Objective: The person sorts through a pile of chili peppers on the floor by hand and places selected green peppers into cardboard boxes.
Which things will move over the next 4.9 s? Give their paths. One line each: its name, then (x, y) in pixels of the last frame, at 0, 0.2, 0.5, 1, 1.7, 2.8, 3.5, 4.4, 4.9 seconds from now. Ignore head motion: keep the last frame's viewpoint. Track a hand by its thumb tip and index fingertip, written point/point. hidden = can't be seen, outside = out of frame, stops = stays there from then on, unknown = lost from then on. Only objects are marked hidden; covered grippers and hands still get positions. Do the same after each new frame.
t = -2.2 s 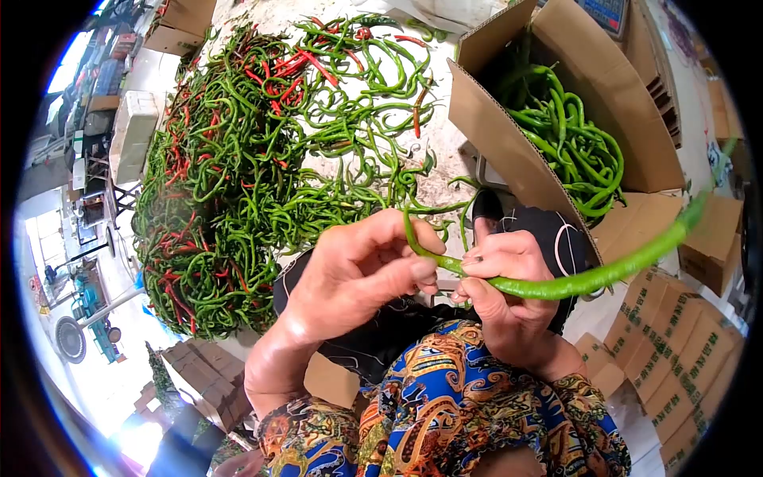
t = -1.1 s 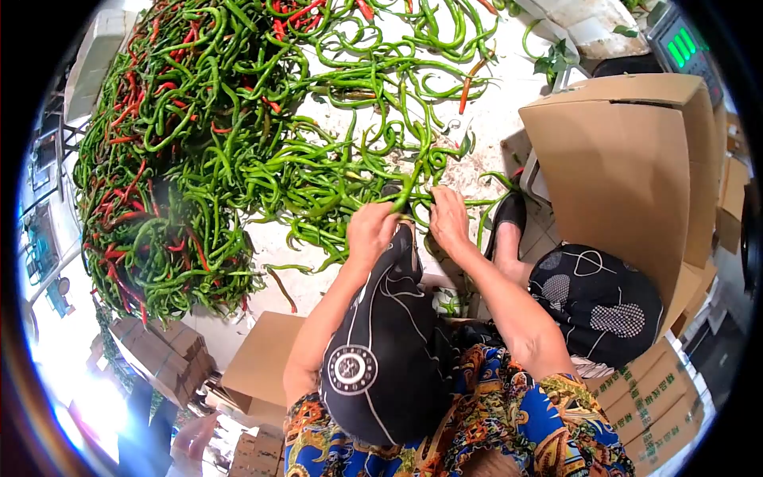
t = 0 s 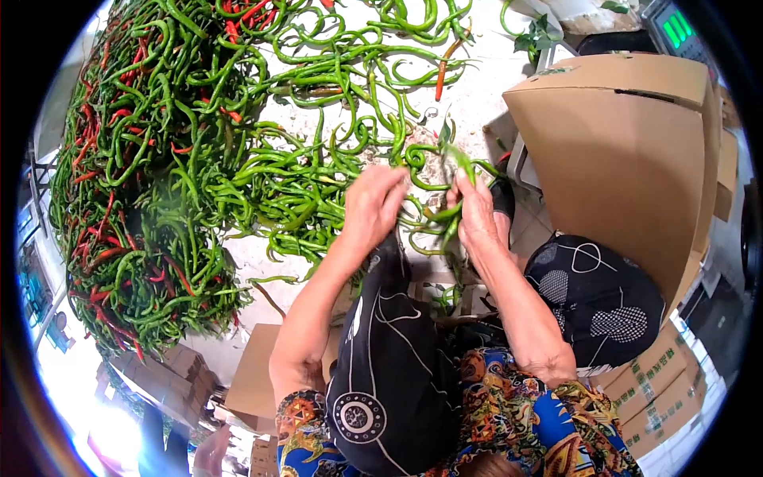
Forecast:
bunch of green chili peppers: (459, 191) (483, 170) (444, 185) (450, 179) (439, 181) (468, 213) (466, 194) (442, 201) (434, 202)
left hand: (405, 188)/(404, 174) (409, 165)/(413, 157) (446, 199)/(441, 193) (364, 128)/(355, 123) (409, 188)/(404, 194) (449, 239)/(454, 223) (406, 168)/(406, 165) (412, 198)/(412, 193) (385, 215)/(379, 205)
right hand: (460, 170)/(455, 178) (479, 161)/(476, 165) (456, 170)/(446, 173) (444, 181)/(445, 166) (446, 182)/(441, 170) (458, 208)/(455, 205) (461, 186)/(462, 179) (450, 192)/(439, 167) (455, 197)/(431, 165)

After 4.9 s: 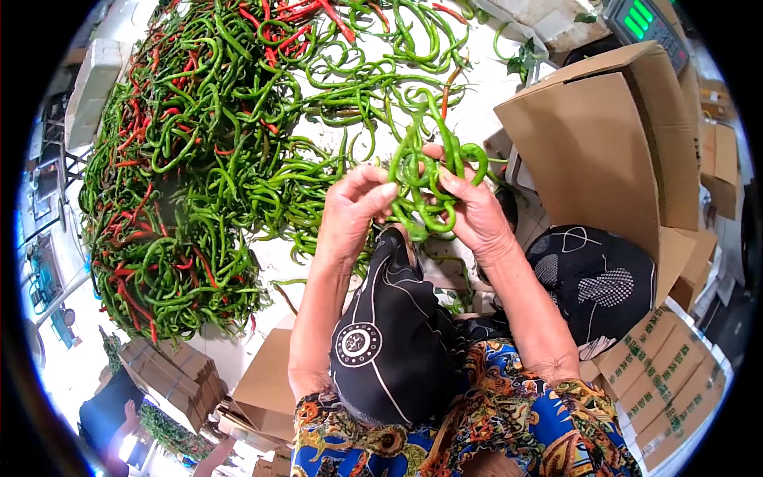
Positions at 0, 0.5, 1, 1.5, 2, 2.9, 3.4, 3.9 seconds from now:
bunch of green chili peppers: (429, 179) (644, 206) hidden hidden hidden hidden hidden hidden
light green chili pepper: hidden hidden hidden (315, 220) (333, 239) (283, 455) hidden hidden
left hand: (392, 188)/(388, 182) (394, 177)/(399, 173) (338, 250)/(340, 247) (312, 227)/(316, 227) (313, 232)/(314, 219) (252, 441)/(253, 438) (293, 321)/(288, 310) (333, 217)/(323, 210)
right hand: (444, 172)/(427, 153) (630, 214)/(618, 182) (657, 234)/(670, 207) (421, 244)/(416, 237) (401, 235)/(394, 226) (396, 262)/(387, 258) (420, 228)/(414, 228) (394, 217)/(392, 217)

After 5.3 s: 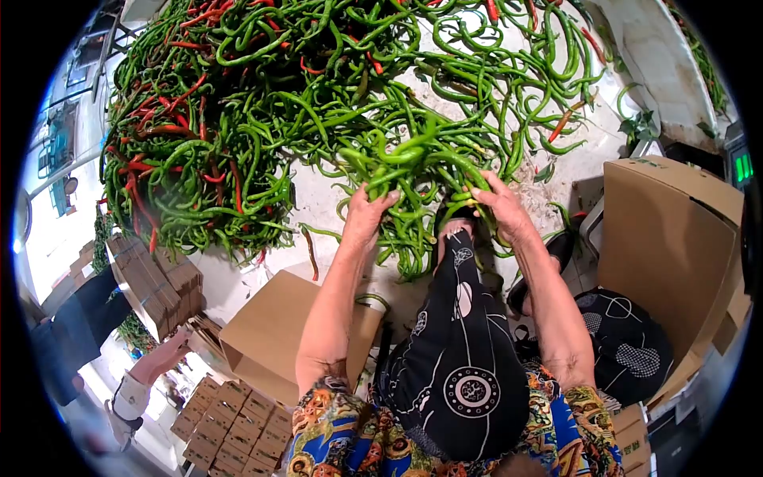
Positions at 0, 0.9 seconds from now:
large bunch of green chili peppers: (417, 165) (442, 130)
left hand: (397, 192)/(390, 177) (424, 179)/(420, 113)
right hand: (473, 189)/(469, 176) (489, 259)/(483, 237)

